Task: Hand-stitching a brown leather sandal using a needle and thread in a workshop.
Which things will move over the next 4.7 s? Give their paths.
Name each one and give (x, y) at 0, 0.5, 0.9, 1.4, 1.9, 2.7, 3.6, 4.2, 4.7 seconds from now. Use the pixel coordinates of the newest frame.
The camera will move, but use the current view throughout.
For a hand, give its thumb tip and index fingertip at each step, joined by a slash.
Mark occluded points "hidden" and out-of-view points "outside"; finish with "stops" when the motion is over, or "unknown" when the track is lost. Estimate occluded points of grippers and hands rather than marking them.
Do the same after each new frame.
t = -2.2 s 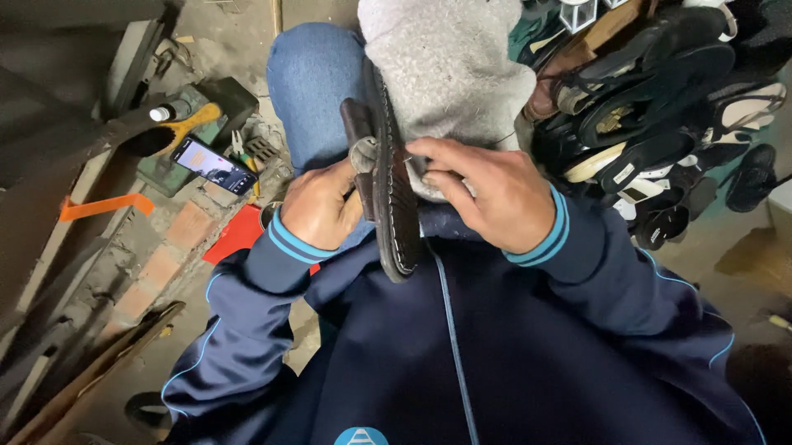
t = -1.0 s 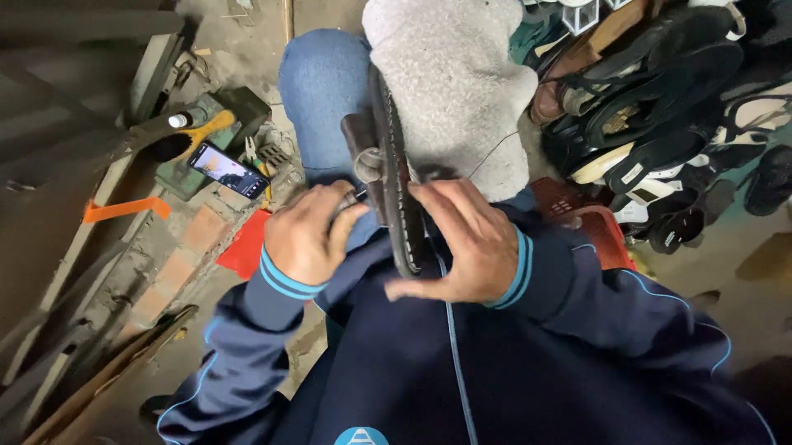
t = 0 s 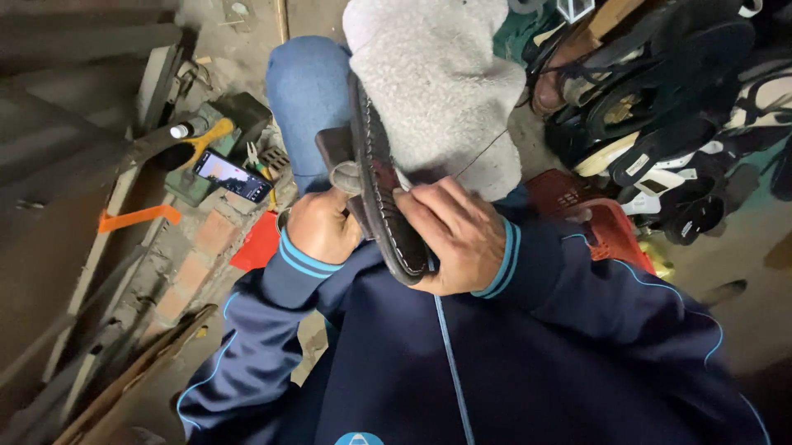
brown leather sandal: (375, 179) (370, 183) (368, 185) (322, 205) (424, 155) (409, 180) (383, 191) (371, 219) (423, 175)
stitching awl needle: (321, 228) (314, 236) (306, 244) (300, 247) (314, 228) (357, 270) (334, 251) (352, 242) (328, 255)
thin sewing thread: (476, 158) (468, 165) (321, 179) (311, 185) (315, 187) (324, 190) hidden hidden hidden
left hand: (358, 192)/(357, 207) (339, 235)/(309, 250) (334, 240)/(308, 257) (330, 231)/(306, 251) (344, 201)/(346, 218) (389, 244)/(390, 266) (349, 235)/(351, 235) (362, 232)/(374, 217) (347, 227)/(360, 225)
right hand: (391, 254)/(391, 196) (382, 248)/(378, 186) (410, 251)/(401, 206) (335, 315)/(316, 226) (494, 195)/(479, 163) (454, 224)/(473, 223) (440, 240)/(486, 260) (382, 303)/(394, 206) (468, 205)/(499, 238)

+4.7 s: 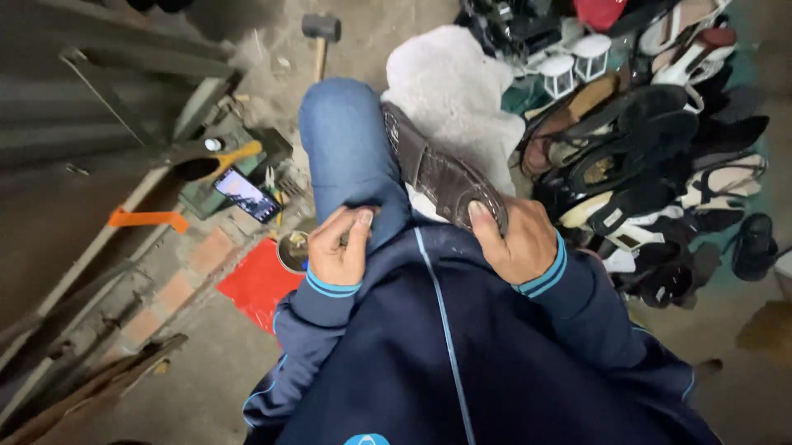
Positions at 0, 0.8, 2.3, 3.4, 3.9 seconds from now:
brown leather sandal: (438, 173) (434, 175) (420, 176) (398, 183) (420, 179)
stitching awl needle: (346, 235) (408, 207) hidden (368, 229) (402, 222)
left hand: (367, 212)/(379, 213) (403, 184)/(404, 168) (205, 272)/(220, 298) (386, 214)/(394, 203) (415, 214)/(426, 203)
right hand: (474, 198)/(497, 235) (458, 209)/(477, 234) (431, 220)/(439, 210) (440, 203)/(435, 213) (444, 253)/(472, 225)

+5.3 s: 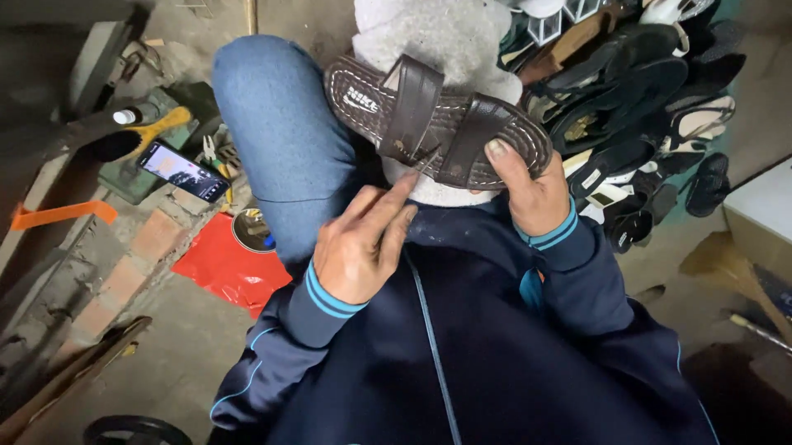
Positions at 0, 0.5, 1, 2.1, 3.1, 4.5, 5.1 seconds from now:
brown leather sandal: (436, 126) (433, 122) (433, 123) (431, 123) (415, 135) (394, 134) (395, 131)
stitching awl needle: (417, 172) (400, 164) (409, 153) (415, 152) hidden (387, 152) hidden
left hand: (407, 209)/(413, 179) (395, 197)/(402, 168) (401, 188)/(411, 156) (407, 190)/(419, 156) (378, 203)/(400, 166) (380, 169)/(396, 169) (386, 162)/(406, 157)
right hand: (494, 142)/(480, 138) (492, 139)/(477, 129) (488, 139)/(477, 140) (481, 149)/(472, 143) (454, 189)/(455, 171) (436, 178)/(420, 140) (442, 182)/(423, 141)

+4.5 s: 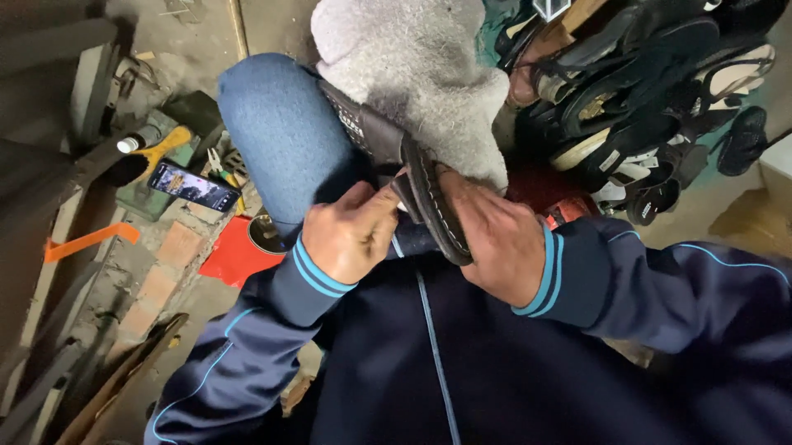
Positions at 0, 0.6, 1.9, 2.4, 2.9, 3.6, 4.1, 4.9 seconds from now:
brown leather sandal: (402, 167) (403, 162) (369, 191) (372, 197) (347, 206) (412, 194) (403, 202) (427, 185)
stitching awl needle: (396, 179) hidden hidden hidden hidden (364, 232) (371, 245) (353, 256)
thin sewing thread: hidden hidden (422, 222) (407, 201) (383, 209) (382, 211) (389, 204) (375, 205)
left hand: (391, 199)/(406, 195) (396, 192)/(416, 184) (354, 208)/(356, 207) (365, 201)/(352, 220) (341, 226)/(334, 247) (367, 246)/(354, 222) (357, 248)/(376, 267) (343, 269)/(362, 254)
right hand: (449, 211)/(430, 171) (456, 213)/(433, 170) (443, 229)/(431, 225) (418, 210)/(396, 178) (395, 235)/(383, 194) (458, 237)/(437, 170) (454, 240)/(429, 168) (477, 215)/(499, 223)

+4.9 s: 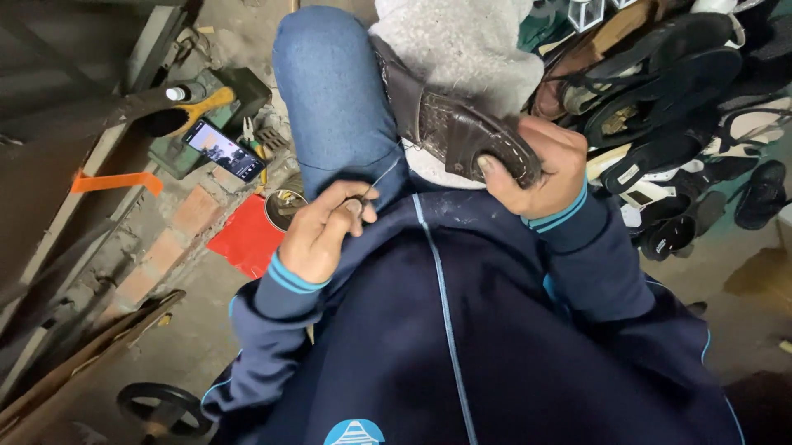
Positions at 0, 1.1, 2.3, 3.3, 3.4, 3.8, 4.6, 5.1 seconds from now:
brown leather sandal: (448, 121) (461, 113) (439, 129) (452, 116) (454, 111) (448, 109) (451, 98) (406, 114)
stitching awl needle: (366, 195) (448, 133) (400, 217) (380, 167) (377, 162) (392, 162) (380, 162) (137, 279)
thin sewing thread: (394, 155) (454, 128) (405, 182) (407, 146) (407, 142) (419, 139) (413, 136) (297, 195)
left hand: (354, 205)/(374, 196) (438, 115)/(447, 101) (413, 192)/(401, 224) (405, 163)/(405, 163) (401, 155)/(402, 157) (411, 147)/(399, 158) (413, 155)/(409, 163) (121, 263)/(135, 299)
right hand: (493, 149)/(512, 172) (504, 131)/(510, 162) (485, 147)/(483, 169) (501, 137)/(510, 182) (502, 134)/(512, 180) (495, 140)/(491, 167) (497, 137)/(496, 144) (428, 240)/(476, 184)

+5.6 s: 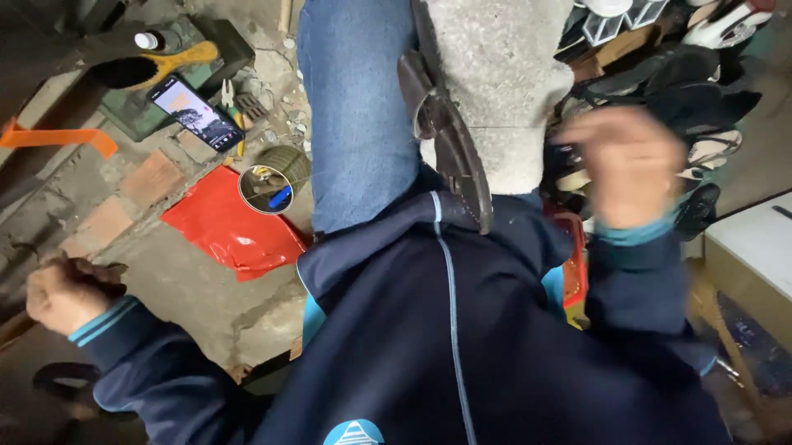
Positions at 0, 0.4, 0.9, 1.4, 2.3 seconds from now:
brown leather sandal: (445, 124) (445, 124) (466, 116) (479, 112) (542, 203)
stitching awl needle: (77, 274) (238, 192) (448, 197) (460, 199) (386, 180)
thin sewing thread: (353, 155) (361, 148) (349, 171) (348, 173) hidden
left hand: (65, 261)/(82, 269) (262, 160)/(264, 156) (458, 186)/(468, 161) (474, 179)/(487, 161) (418, 171)/(432, 176)
right hand: (604, 142)/(579, 161) (642, 209)/(611, 241) (516, 240)/(498, 135) (523, 223)/(533, 206) (600, 296)/(569, 293)

